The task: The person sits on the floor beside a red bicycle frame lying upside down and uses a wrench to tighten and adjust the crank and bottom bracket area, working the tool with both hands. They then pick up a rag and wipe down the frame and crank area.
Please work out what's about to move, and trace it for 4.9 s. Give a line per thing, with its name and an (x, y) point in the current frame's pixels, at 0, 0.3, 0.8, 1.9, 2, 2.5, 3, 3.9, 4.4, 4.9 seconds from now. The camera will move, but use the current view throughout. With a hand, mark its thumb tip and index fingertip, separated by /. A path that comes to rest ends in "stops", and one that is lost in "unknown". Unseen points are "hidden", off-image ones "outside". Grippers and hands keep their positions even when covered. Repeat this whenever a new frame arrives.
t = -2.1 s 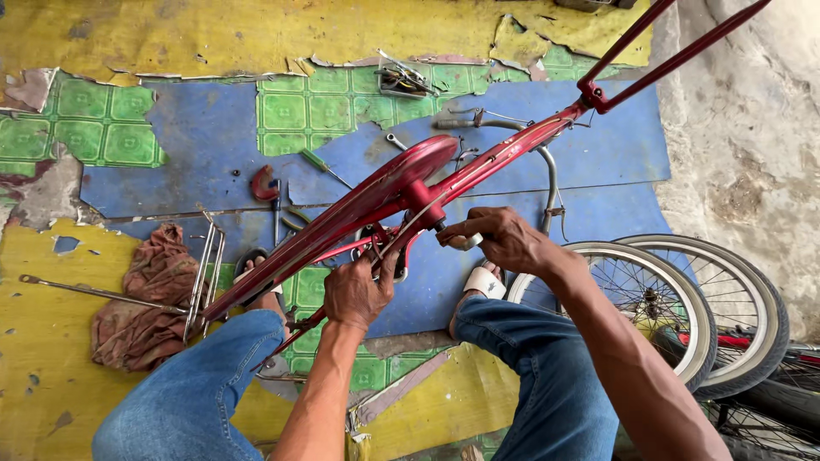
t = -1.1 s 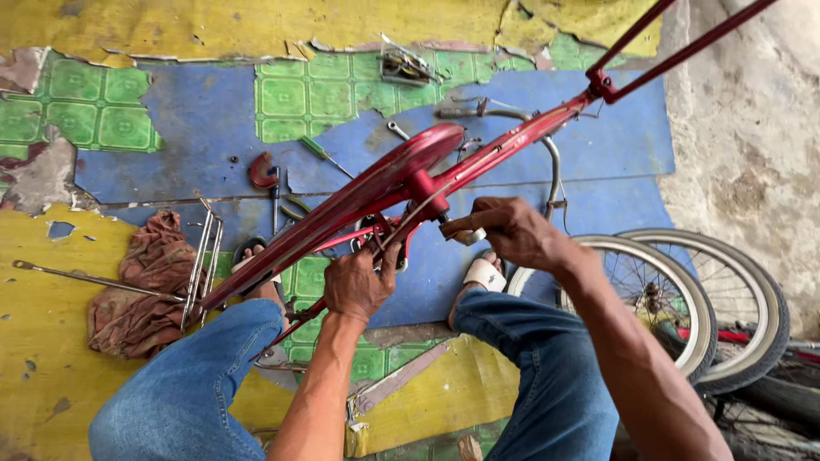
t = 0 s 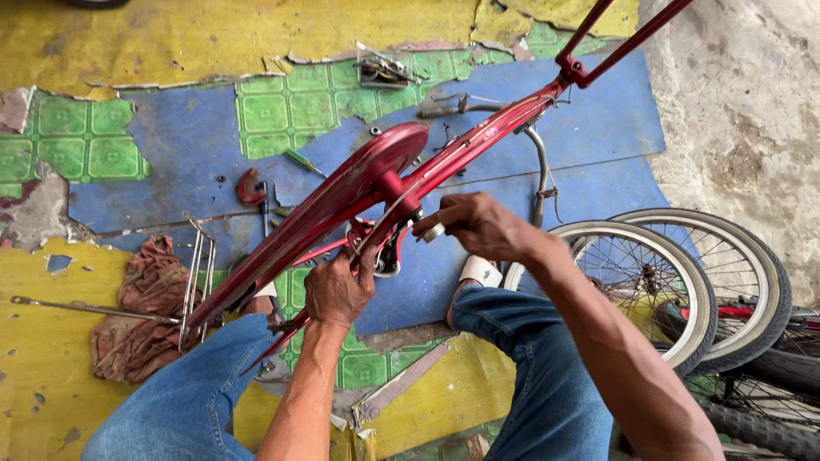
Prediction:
red bicycle frame: (395, 192) (394, 191) (396, 187) (401, 187) (402, 188) (407, 185) (406, 186) (384, 189) (363, 191) (359, 192)
small brown sandpaper piece: (424, 229) (425, 229) (426, 220) (429, 224) (431, 224) (443, 225) (432, 225) (419, 221) (411, 218) (424, 194)
left hand: (373, 247)/(360, 258) (372, 248)/(360, 255) (374, 243)/(360, 259) (378, 245)/(363, 261) (380, 244)/(364, 264) (383, 243)/(374, 249) (384, 244)/(375, 249) (361, 245)/(349, 251) (345, 250)/(335, 251) (342, 250)/(331, 250)
right hand: (457, 231)/(413, 232) (461, 233)/(420, 236) (464, 224)/(416, 222) (462, 226)/(420, 225) (466, 226)/(420, 223) (472, 229)/(430, 227) (459, 226)/(430, 224) (447, 235)/(410, 215) (428, 240)/(403, 217) (441, 221)/(416, 201)

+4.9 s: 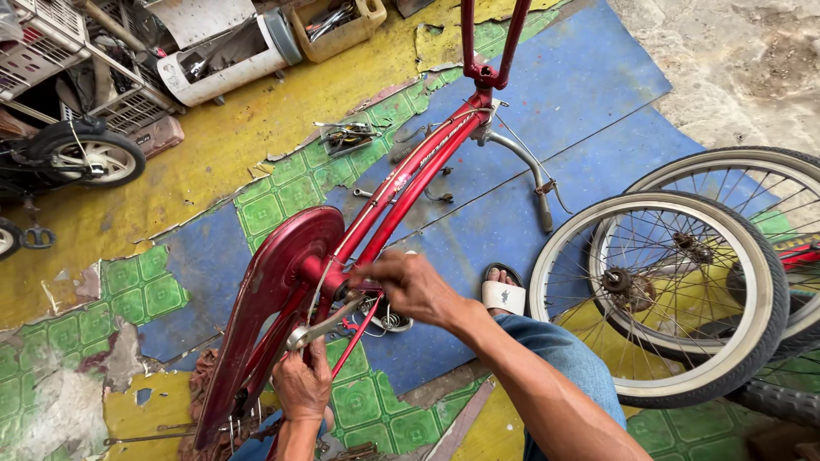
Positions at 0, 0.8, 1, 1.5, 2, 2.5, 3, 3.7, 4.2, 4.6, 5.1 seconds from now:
small brown sandpaper piece: (369, 260) (389, 219) (386, 223) (386, 225) (385, 225) (382, 227) (382, 230) hidden hidden hidden hidden
left hand: (319, 335)/(314, 335) (316, 342)/(317, 352) (315, 343)/(316, 354) (315, 342)/(316, 352) (316, 342)/(317, 348) (315, 340)/(315, 348) (315, 339)/(311, 350) (314, 341)/(312, 351) (311, 340)/(308, 346) (313, 340)/(312, 348) (315, 340)/(314, 350)
right hand: (391, 281)/(356, 272) (393, 201)/(388, 207) (393, 201)/(385, 206) (392, 201)/(381, 208) (391, 201)/(382, 209) (389, 203)/(383, 210) (387, 206)/(379, 208) (389, 196)/(382, 212) (388, 201)/(379, 208) (393, 200)/(385, 218) (391, 199)/(380, 213)

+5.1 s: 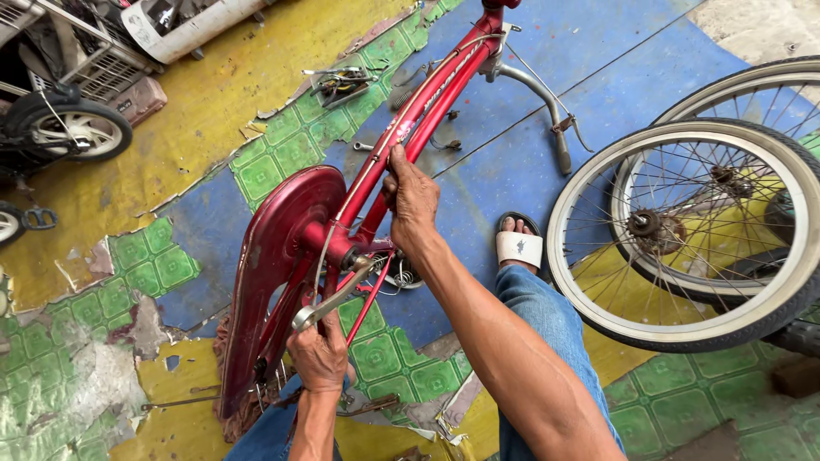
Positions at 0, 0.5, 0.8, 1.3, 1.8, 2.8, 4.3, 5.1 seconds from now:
left hand: (329, 306)/(330, 314) (329, 304)/(326, 307) (330, 302)/(329, 313) (329, 303)/(329, 310) (327, 302)/(327, 308) (334, 302)/(333, 304) (325, 299)/(313, 294) (327, 299)/(325, 302)
right hand: (396, 148)/(385, 165) (398, 145)/(387, 169) (393, 152)/(385, 174) (393, 150)/(385, 174) (372, 176)/(373, 197) (396, 158)/(389, 171) (388, 147)/(387, 170) (401, 183)/(418, 119)

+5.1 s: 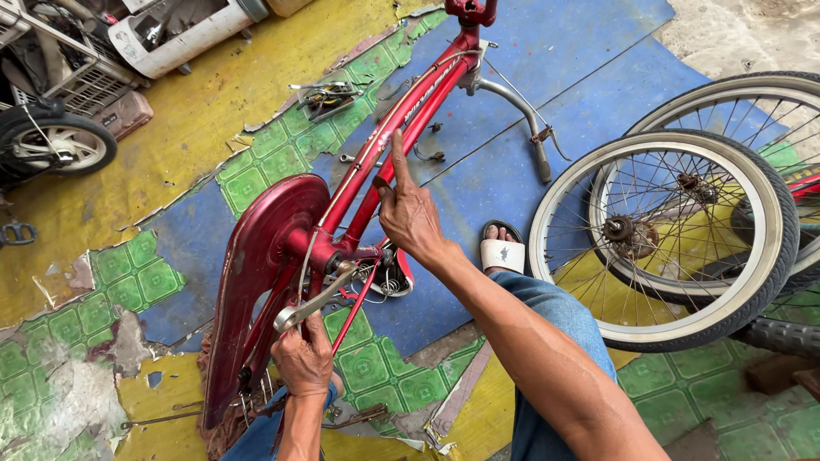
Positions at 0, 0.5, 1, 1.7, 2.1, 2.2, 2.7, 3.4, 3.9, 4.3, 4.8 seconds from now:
red bicycle frame: (311, 246) (310, 248) (311, 247) (319, 251) (323, 254) (321, 253) (323, 248) (330, 236) (326, 239) stops
small brown sandpaper piece: (382, 184) (371, 200) (359, 216) (409, 119) (436, 84) (439, 85) (408, 103) hidden hidden hidden hidden
left hand: (313, 309)/(311, 312) (311, 307)/(298, 301) (312, 308)/(305, 308) (318, 316)/(317, 321) (322, 320)/(321, 325) (322, 322)/(321, 315) (323, 317)/(323, 312) (327, 301)/(327, 308) (323, 309)/(328, 304) (323, 304)/(330, 301) (332, 306)/(328, 312)
right hand: (384, 193)/(400, 132) (374, 236)/(364, 176) (370, 232)/(371, 169) (410, 122)/(413, 111) (434, 83)/(440, 74) (433, 86)/(440, 75) (400, 115)/(398, 107) (393, 238)/(399, 243) (333, 300)/(337, 302) (333, 300)/(349, 309) (343, 307)/(350, 312)

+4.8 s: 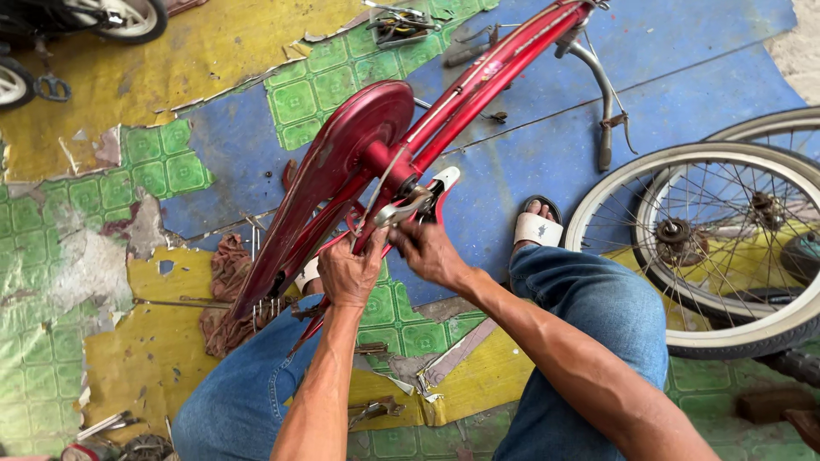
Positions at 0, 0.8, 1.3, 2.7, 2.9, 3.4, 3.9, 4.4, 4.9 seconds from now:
small brown sandpaper piece: hidden (374, 223) (386, 228) (359, 225) (358, 226) (359, 227) (357, 222) (362, 226) (361, 213)
left hand: (381, 228)/(371, 235) (369, 229)/(367, 233) (370, 226)/(369, 234) (375, 228)/(373, 231) (370, 226)/(370, 232) (370, 227)/(373, 231) (370, 218)/(366, 251) (379, 228)/(378, 230) (387, 234)/(374, 226)
right hand: (388, 233)/(391, 241) (379, 226)/(378, 227) (396, 239)/(395, 234) (378, 227)/(385, 229) (380, 227)/(385, 231) (377, 228)/(383, 234) (383, 219)/(388, 225) stops

